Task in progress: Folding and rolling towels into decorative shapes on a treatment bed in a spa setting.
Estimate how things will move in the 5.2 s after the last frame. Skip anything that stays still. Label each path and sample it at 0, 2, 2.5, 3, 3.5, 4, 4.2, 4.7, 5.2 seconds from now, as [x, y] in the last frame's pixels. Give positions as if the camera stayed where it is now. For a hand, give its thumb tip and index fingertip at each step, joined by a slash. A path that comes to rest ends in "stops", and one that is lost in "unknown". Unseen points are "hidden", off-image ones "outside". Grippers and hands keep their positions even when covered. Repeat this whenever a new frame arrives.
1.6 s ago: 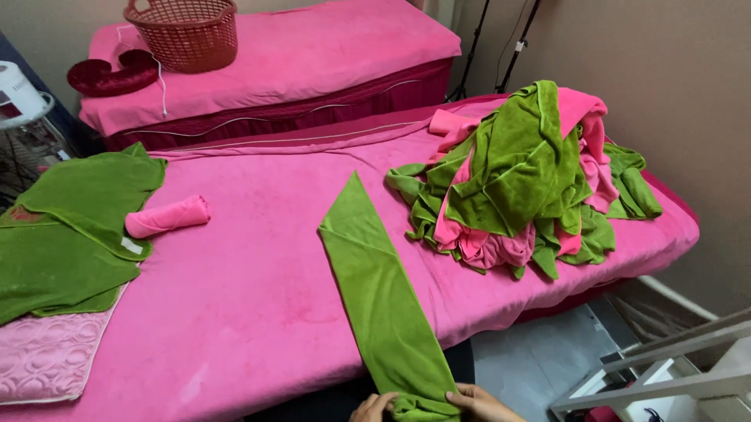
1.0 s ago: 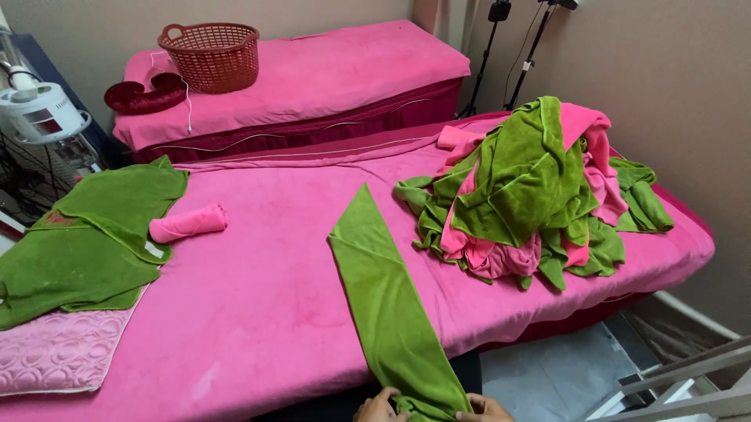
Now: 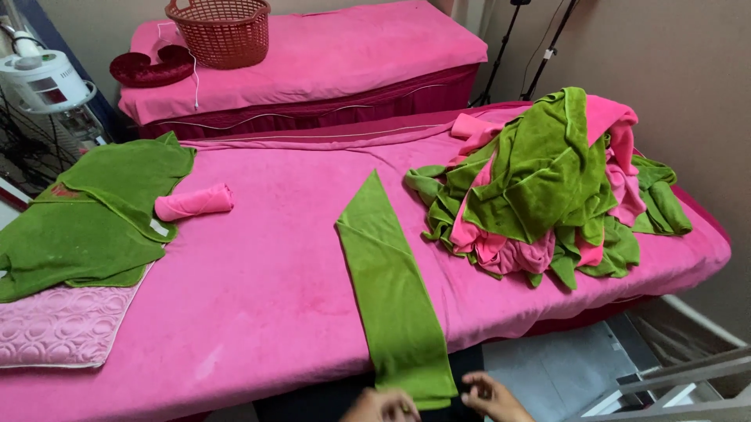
green towel: [392, 299] [384, 284] [328, 269] [325, 252] [333, 242] [328, 229] stops
right hand: [461, 397]/[460, 379] [336, 220]/[333, 218] [310, 163]/[303, 160] [339, 156]/[333, 150] [360, 228]/[362, 216] stops

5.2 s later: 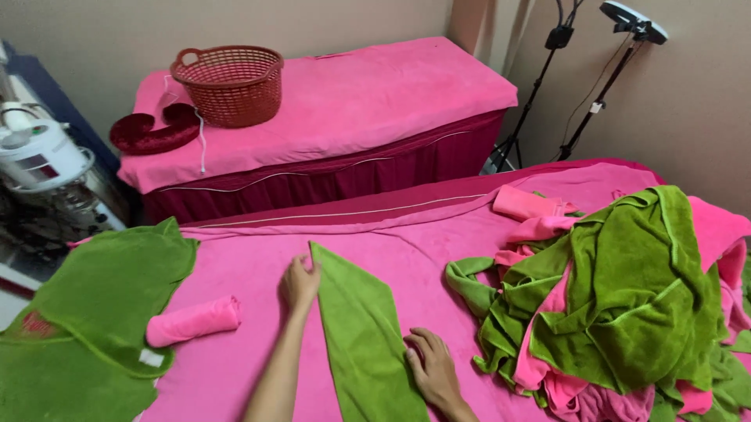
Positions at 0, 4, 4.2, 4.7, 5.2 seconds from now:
green towel: [364, 346] [379, 392] [379, 392] [362, 342] [366, 334]
left hand: [318, 260]/[308, 258] outside [327, 395]/[324, 392] [318, 247]/[318, 257] [309, 244]/[311, 238]
right hand: [407, 349]/[404, 339] [388, 350]/[390, 323] [383, 331]/[385, 302] stops

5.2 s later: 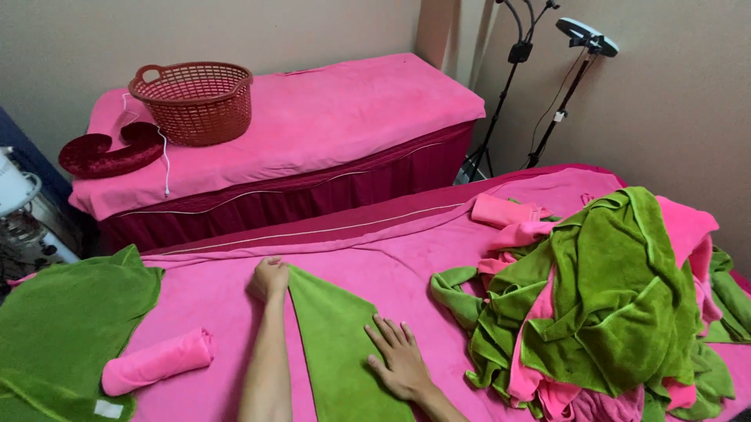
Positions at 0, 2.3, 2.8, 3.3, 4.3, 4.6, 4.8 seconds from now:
green towel: [346, 358] hidden hidden outside [357, 391] [361, 396] [363, 402]

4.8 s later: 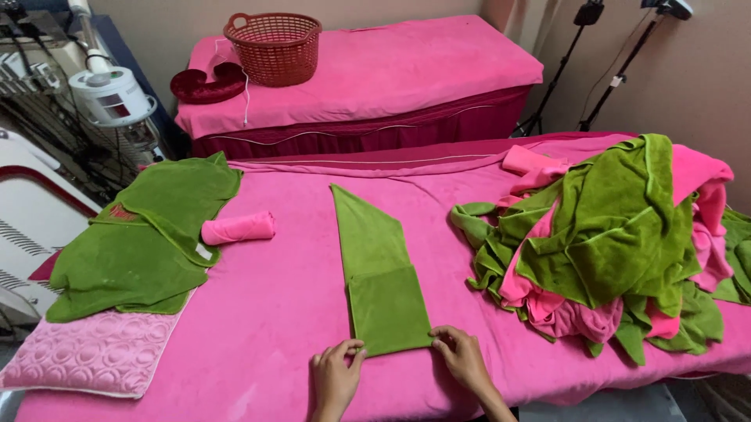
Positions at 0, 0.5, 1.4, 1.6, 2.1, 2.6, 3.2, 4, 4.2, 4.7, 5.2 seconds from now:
green towel: [380, 279] [378, 277] [375, 268] [372, 266] [371, 270] [375, 275] stops
left hand: [366, 352]/[363, 344] [357, 314]/[350, 307] [337, 189]/[332, 192] [339, 183]/[337, 194] [340, 185]/[328, 180] [385, 334]/[375, 293] [366, 354]/[378, 339] [372, 342]/[361, 329] [369, 335]/[362, 330] [370, 334]/[361, 326] [366, 344]/[370, 330]
right hand: [432, 341]/[428, 333] [391, 317]/[395, 287] [376, 309]/[383, 273] [371, 308]/[382, 276] [374, 312]/[384, 275] [397, 306]/[398, 281] [424, 351]/[418, 336] [428, 328]/[423, 320] [428, 319]/[421, 316] [426, 320]/[423, 315] [424, 333]/[415, 318]

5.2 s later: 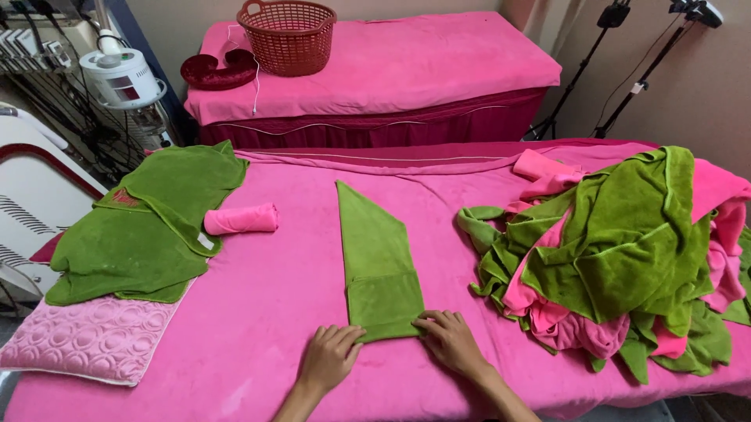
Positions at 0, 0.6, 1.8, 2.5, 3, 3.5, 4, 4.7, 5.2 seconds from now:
green towel: [379, 272] [377, 268] [375, 255] [375, 262] [379, 283] [374, 278] [370, 270] [368, 266] [373, 295]
left hand: [361, 343]/[366, 329] [359, 305]/[358, 304] [354, 278]/[348, 274] [361, 305]/[361, 281] [357, 312]/[357, 298] [353, 296]/[351, 290] [376, 307]/[376, 278] [373, 294]/[362, 257] [342, 265]/[338, 259]
right hand: [421, 336]/[412, 320] [417, 298]/[416, 295] [410, 271]/[413, 264] [410, 298]/[406, 273] [417, 303]/[414, 292] [374, 319]/[379, 281] [376, 305]/[380, 273] [373, 302]/[373, 267] [387, 331]/[378, 296]

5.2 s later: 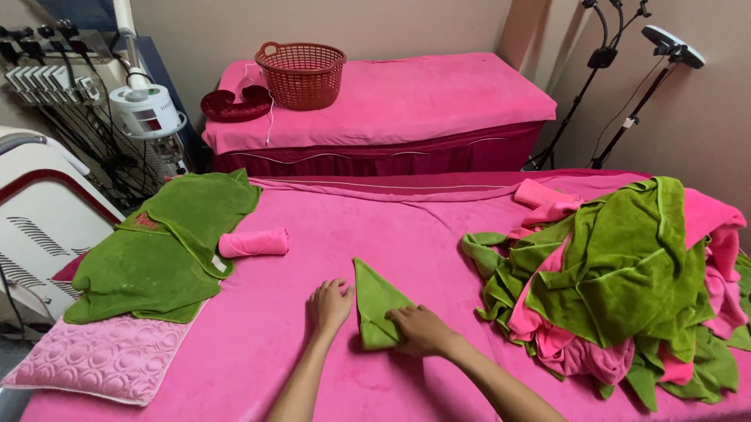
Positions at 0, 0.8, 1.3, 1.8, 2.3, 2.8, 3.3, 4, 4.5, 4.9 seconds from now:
green towel: [380, 316] [381, 327] [380, 313] [383, 299] [383, 282] [395, 299] [403, 318] [387, 308] [393, 328] [398, 333]
left hand: [350, 286]/[346, 280] [357, 269]/[356, 272] [357, 269]/[357, 271] [386, 318]/[387, 296] [372, 295]/[358, 268] [371, 293]/[363, 273] [382, 294]/[372, 288] [356, 289]/[348, 287] [396, 330]/[387, 321] [393, 334]/[389, 327]
right hand: [394, 352]/[385, 317] [395, 358]/[387, 326] [392, 315]/[388, 303] [391, 275]/[388, 267] [387, 299]/[385, 264] [392, 286]/[384, 286] [408, 338]/[390, 305] [408, 337]/[410, 305] [406, 332]/[402, 305] [402, 324]/[405, 320]

